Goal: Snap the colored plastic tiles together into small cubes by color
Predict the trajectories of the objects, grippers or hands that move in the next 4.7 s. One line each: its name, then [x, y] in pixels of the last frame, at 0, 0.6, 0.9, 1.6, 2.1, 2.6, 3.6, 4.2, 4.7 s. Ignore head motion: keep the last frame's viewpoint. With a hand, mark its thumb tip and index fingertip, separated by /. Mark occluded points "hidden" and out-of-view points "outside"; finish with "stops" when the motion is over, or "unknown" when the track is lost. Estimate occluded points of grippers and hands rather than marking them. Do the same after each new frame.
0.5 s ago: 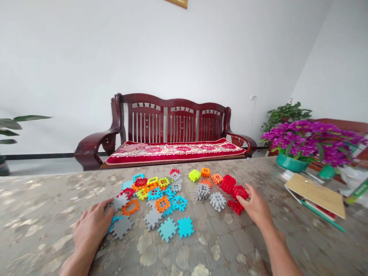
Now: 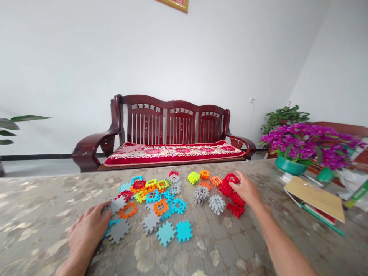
red plastic tile: [173, 174] [173, 174] [173, 174] [173, 174] [171, 173] [173, 174] hidden [170, 199] [168, 199]
red open-frame tile: [139, 185] [139, 185] [139, 185] [139, 185] [139, 185] [139, 185] [136, 185] [162, 186] [169, 198]
right hand: [231, 181]/[235, 171] [230, 184]/[230, 175] [229, 178]/[227, 173] [171, 186]/[166, 178] [170, 176]/[171, 171] [172, 179]/[172, 176] [137, 190]/[136, 182] [162, 184]/[159, 177] [171, 203]/[169, 189]

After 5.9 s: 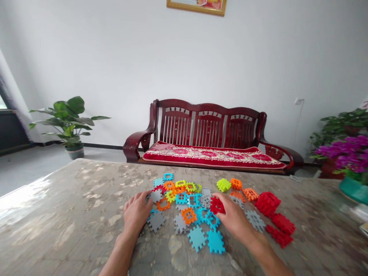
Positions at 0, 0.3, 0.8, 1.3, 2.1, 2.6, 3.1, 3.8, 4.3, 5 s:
red plastic tile: [217, 205] [220, 220] [224, 220] [222, 219] [219, 216] [217, 217] [217, 222] [216, 230] [215, 228] [214, 224]
red open-frame tile: [217, 204] [220, 219] [224, 218] [221, 217] [218, 214] [216, 215] [217, 220] [215, 228] [214, 226] [214, 222]
right hand: [223, 216]/[211, 196] [227, 231]/[215, 209] [228, 224]/[219, 209] [221, 223]/[219, 204] [218, 220]/[216, 204] [217, 223]/[214, 204] [217, 215]/[216, 212] [217, 218]/[214, 217] [213, 235]/[211, 215] [214, 231]/[213, 212]

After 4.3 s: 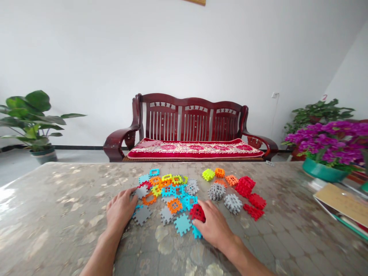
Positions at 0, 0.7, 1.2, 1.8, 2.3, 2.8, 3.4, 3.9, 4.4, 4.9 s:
red plastic tile: [198, 213] [197, 210] [207, 199] [257, 173] [248, 179] stops
red open-frame tile: [198, 212] [197, 209] [208, 197] [257, 173] [248, 178] stops
left hand: [135, 194]/[135, 189] [135, 194]/[135, 189] [136, 194]/[135, 189] [135, 194]/[135, 189] [135, 193]/[134, 189] [135, 193]/[135, 189] [135, 196]/[137, 190] [143, 194]/[146, 195] [146, 178]/[144, 174] [159, 176]/[157, 172]
right hand: [197, 220]/[196, 203] [198, 216]/[197, 200] [210, 205]/[206, 188] [254, 176]/[255, 170] [249, 180]/[250, 173] [247, 174]/[249, 170] [184, 219]/[183, 203] [193, 204]/[187, 209] [198, 196]/[192, 202] [197, 195]/[191, 201]

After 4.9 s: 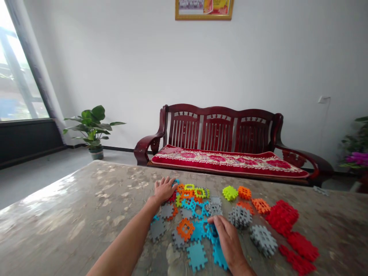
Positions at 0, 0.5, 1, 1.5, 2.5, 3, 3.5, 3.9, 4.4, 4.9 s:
red four-pane tile: [172, 196] [171, 203] [176, 199] [212, 232] [209, 236] [208, 234] [207, 233] [225, 212] [293, 198] [286, 207]
left hand: [176, 185]/[175, 180] [175, 200]/[173, 193] [177, 199]/[175, 198] [202, 227]/[205, 227] [205, 226]/[198, 223] [203, 226]/[199, 224] [194, 221]/[197, 221] [196, 233]/[200, 230] stops
right hand: [215, 217]/[208, 222] [219, 214]/[210, 218] [219, 216]/[210, 219] [211, 226]/[205, 216] [200, 237]/[203, 215] [199, 236]/[203, 214] [206, 237]/[204, 216] [224, 220]/[223, 200] [288, 202]/[290, 190] [288, 208]/[286, 197]

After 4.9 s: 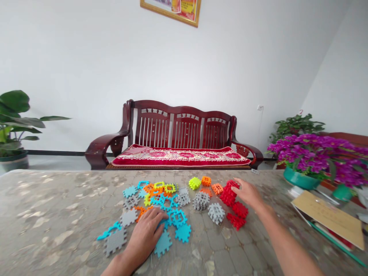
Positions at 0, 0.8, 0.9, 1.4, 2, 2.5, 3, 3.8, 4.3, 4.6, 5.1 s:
pale teal solid tile: [163, 243] [163, 243] [163, 243] [165, 242] [139, 217] [120, 222] [119, 219] [119, 219] [119, 219] hidden hidden
bright blue solid tile: [183, 232] [183, 232] [183, 232] [183, 232] [183, 232] [183, 232] [183, 232] [183, 232] [176, 240] [150, 204] [143, 204]
gray solid tile: [115, 242] [115, 242] [115, 242] [115, 242] [115, 242] [115, 242] [118, 227] [118, 208] stops
left hand: [163, 223]/[168, 221] [165, 238]/[169, 222] [164, 235]/[168, 224] [170, 251]/[172, 230] [143, 204]/[149, 198] [131, 218]/[137, 197] [112, 249]/[129, 215] [149, 210]/[150, 202] [171, 248]/[169, 253] [150, 207]/[150, 197] [113, 197]/[109, 187]
right hand: [234, 187]/[233, 179] [176, 230]/[173, 212] [178, 227]/[173, 213] [182, 221]/[178, 209] [179, 215]/[176, 212] [173, 226]/[173, 227] [173, 223]/[177, 230] [184, 209]/[182, 218] [181, 213]/[177, 220] [187, 208]/[182, 215] [182, 211]/[181, 221]

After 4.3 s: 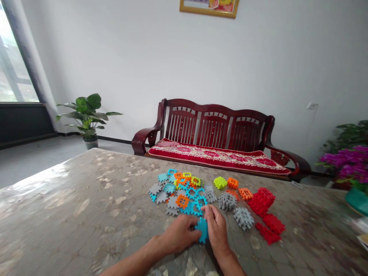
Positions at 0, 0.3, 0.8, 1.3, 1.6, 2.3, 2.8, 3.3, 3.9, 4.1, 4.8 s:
bright blue solid tile: [201, 229] [179, 191] [172, 190] stops
blue open-frame tile: hidden hidden [200, 201] [200, 201] [200, 201] [200, 201] [200, 201] [200, 202] [195, 211] [195, 211] [192, 213]
left hand: [197, 235]/[194, 238] [179, 193]/[179, 185] [152, 178]/[149, 170] [145, 186]/[142, 182] [146, 187]/[146, 185] [146, 185]/[148, 185] [150, 185]/[152, 185] stops
right hand: [207, 206]/[202, 212] [213, 203]/[207, 208] [208, 205]/[206, 214] [203, 206]/[202, 215] [203, 207]/[201, 215] [202, 206]/[200, 212] [204, 205]/[201, 209] [202, 212]/[199, 205] [194, 218]/[194, 214] [195, 219]/[194, 216] [195, 227]/[192, 215]

